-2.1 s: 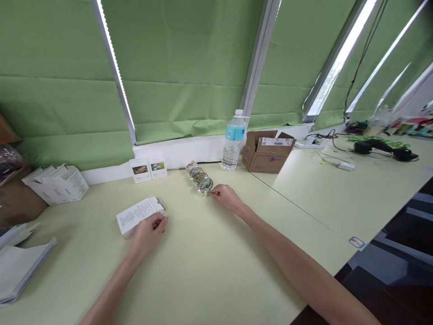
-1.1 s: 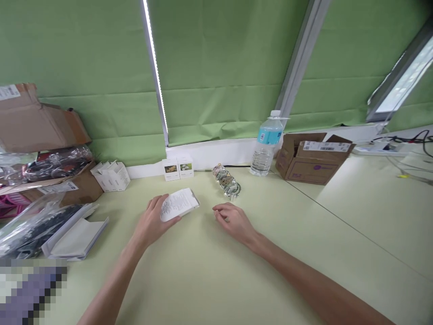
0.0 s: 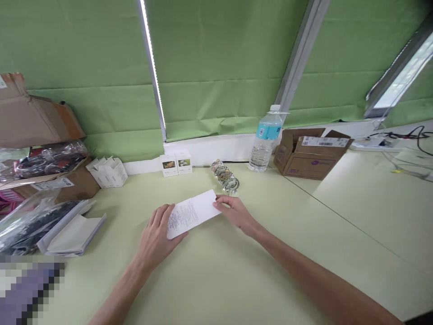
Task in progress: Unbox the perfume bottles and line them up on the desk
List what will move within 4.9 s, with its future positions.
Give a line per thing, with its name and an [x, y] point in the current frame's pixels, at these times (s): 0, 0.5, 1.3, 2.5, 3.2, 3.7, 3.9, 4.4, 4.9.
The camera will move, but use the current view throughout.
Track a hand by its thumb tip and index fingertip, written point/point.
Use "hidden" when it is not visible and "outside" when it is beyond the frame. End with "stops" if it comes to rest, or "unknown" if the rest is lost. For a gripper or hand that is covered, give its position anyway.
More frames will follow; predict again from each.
white cardboard insert: [206, 206] [212, 192] [193, 223] [185, 217] [138, 201] [71, 218] [54, 220] [42, 225] [57, 223]
left hand: [182, 229]/[176, 207] [185, 229]/[173, 203] [180, 221]/[179, 208] [186, 232]/[168, 199] [140, 211]/[126, 186] [77, 229]/[66, 212] [59, 232]/[40, 212] [40, 238]/[6, 215] [48, 238]/[40, 211]
right hand: [214, 203]/[215, 210] [228, 188]/[225, 195] [214, 203]/[200, 212] [210, 217]/[205, 207] [206, 214]/[201, 201] [205, 217]/[200, 213] [206, 216]/[201, 213] [204, 219]/[200, 218] [204, 221]/[201, 221]

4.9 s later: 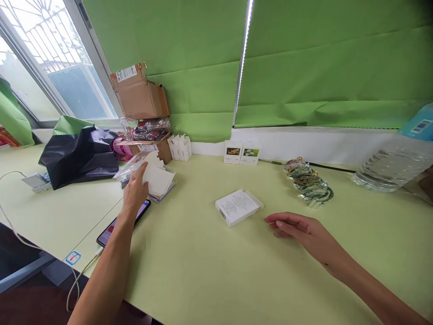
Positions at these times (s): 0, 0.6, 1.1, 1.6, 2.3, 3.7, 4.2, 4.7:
white perfume carton with printed text: [237, 207] [237, 207] [237, 207] [237, 207] [250, 206] [196, 144] stops
white cardboard insert: [156, 175] [158, 179] [159, 182] [165, 181] stops
left hand: [148, 183]/[146, 164] [146, 181]/[146, 168] [149, 178]/[142, 168] [170, 181]/[167, 172] [248, 208]/[245, 201] [200, 156]/[196, 155] [236, 160]/[233, 142] [235, 162]/[235, 157]
right hand: [276, 221]/[268, 220] [278, 220]/[269, 221] [278, 221]/[269, 222] [275, 223]/[267, 225] [280, 231]/[264, 211] [267, 227]/[259, 224] [264, 229]/[257, 227] [264, 230]/[256, 228]

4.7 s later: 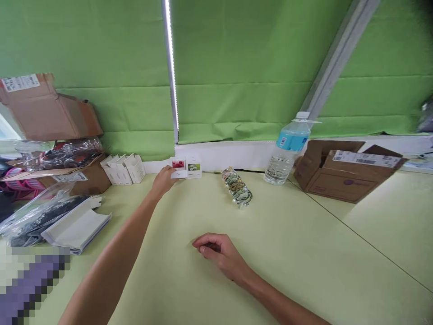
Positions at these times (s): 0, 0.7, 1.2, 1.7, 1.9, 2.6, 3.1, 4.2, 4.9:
white perfume carton with yellow picture: [170, 172] [190, 236] [193, 248] [191, 253] [191, 248] [199, 261] [200, 255] [188, 243] [184, 245]
left hand: [179, 179]/[179, 173] [189, 236]/[188, 226] [190, 263]/[197, 225] [200, 280]/[195, 232] [204, 270]/[193, 229] [201, 269]/[204, 236] [205, 275]/[200, 234] [197, 259]/[187, 225] [199, 260]/[183, 225]
right hand: [201, 249]/[196, 249] [204, 245]/[203, 221] [209, 240]/[196, 238] [202, 245]/[191, 248] [202, 249]/[189, 240] [206, 266]/[200, 268] unknown

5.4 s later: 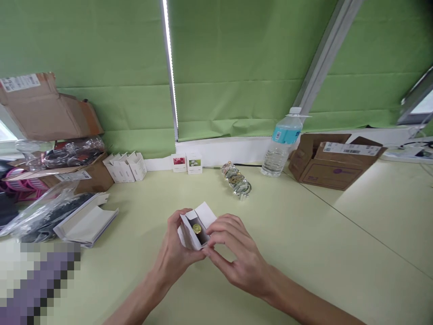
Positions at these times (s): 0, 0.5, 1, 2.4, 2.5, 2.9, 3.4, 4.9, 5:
white perfume carton with yellow picture: [192, 231] [192, 229] [197, 242] [207, 249] [208, 249] [205, 246] [203, 248] [189, 232] [186, 232]
white cardboard insert: [192, 226] [191, 224] [200, 237] [217, 251] [218, 250] [220, 249] [220, 250] [212, 226] [211, 227]
gold perfume cap: [197, 229] [196, 227] [205, 237] hidden hidden hidden hidden hidden hidden
left hand: [204, 246]/[188, 215] [205, 247]/[189, 212] [205, 258]/[199, 220] [198, 255]/[207, 221] [199, 254]/[209, 222] [201, 255]/[215, 226] [204, 257]/[215, 228] [198, 250]/[195, 222] [196, 248]/[193, 222]
right hand: [210, 251]/[208, 248] [215, 249]/[208, 244] [212, 247]/[205, 232] [209, 241]/[206, 244] [209, 240]/[206, 241] [208, 245]/[200, 233] [206, 249]/[198, 221] [216, 236]/[211, 232] [216, 235]/[212, 231]

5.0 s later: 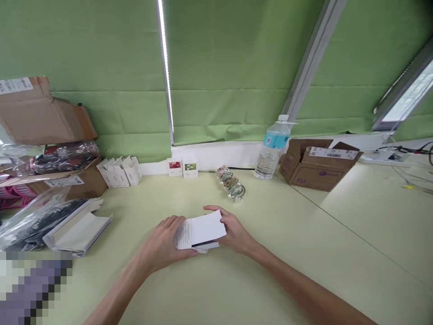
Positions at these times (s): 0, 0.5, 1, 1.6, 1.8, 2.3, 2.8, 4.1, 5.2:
white perfume carton with yellow picture: [183, 236] [173, 232] [167, 231] [147, 234] stops
white cardboard insert: [208, 229] [203, 227] [204, 227] [206, 229] [209, 228] [206, 227] [191, 210] [188, 207] [188, 207]
round glass perfume bottle: hidden hidden [205, 240] [205, 243] [209, 242] [206, 227] [203, 221] [202, 238] [198, 235]
gold perfume cap: hidden [223, 223] [225, 222] [228, 223] [228, 222] [225, 221] [214, 213] [203, 221] [217, 233]
left hand: [193, 252]/[190, 226] [185, 249]/[181, 223] [177, 248]/[174, 221] [197, 253]/[192, 215] [204, 245]/[202, 223] [197, 220]/[198, 222] [184, 216]/[185, 216] [209, 242]/[205, 224] [204, 243]/[202, 217]
right hand: [212, 237]/[208, 234] [211, 235]/[205, 228] [214, 230]/[208, 226] [219, 232]/[210, 228] [219, 232]/[217, 232] [220, 227]/[216, 228] [214, 220]/[216, 223] [209, 230]/[211, 231] [220, 244]/[223, 241]

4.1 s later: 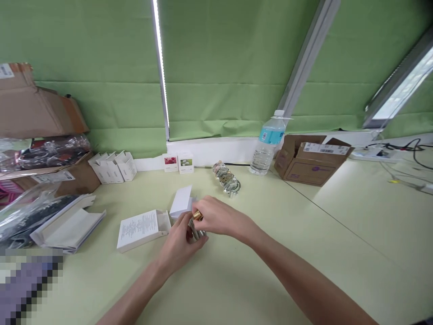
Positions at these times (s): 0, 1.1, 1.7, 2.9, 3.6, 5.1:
round glass perfume bottle: [196, 232] [193, 230] [192, 227] [194, 225] [194, 226] [241, 196]
gold perfume cap: [198, 216] [211, 228] [207, 234] stops
small gold spray nozzle: hidden [195, 217] [195, 216] [213, 210] hidden [219, 234]
left hand: [204, 236]/[200, 219] [199, 237]/[197, 212] [197, 232]/[196, 217] stops
right hand: [203, 224]/[205, 226] [215, 238]/[217, 235] [213, 242]/[216, 243] [208, 213]/[205, 215] [213, 223]/[208, 219] [248, 196]/[242, 190]

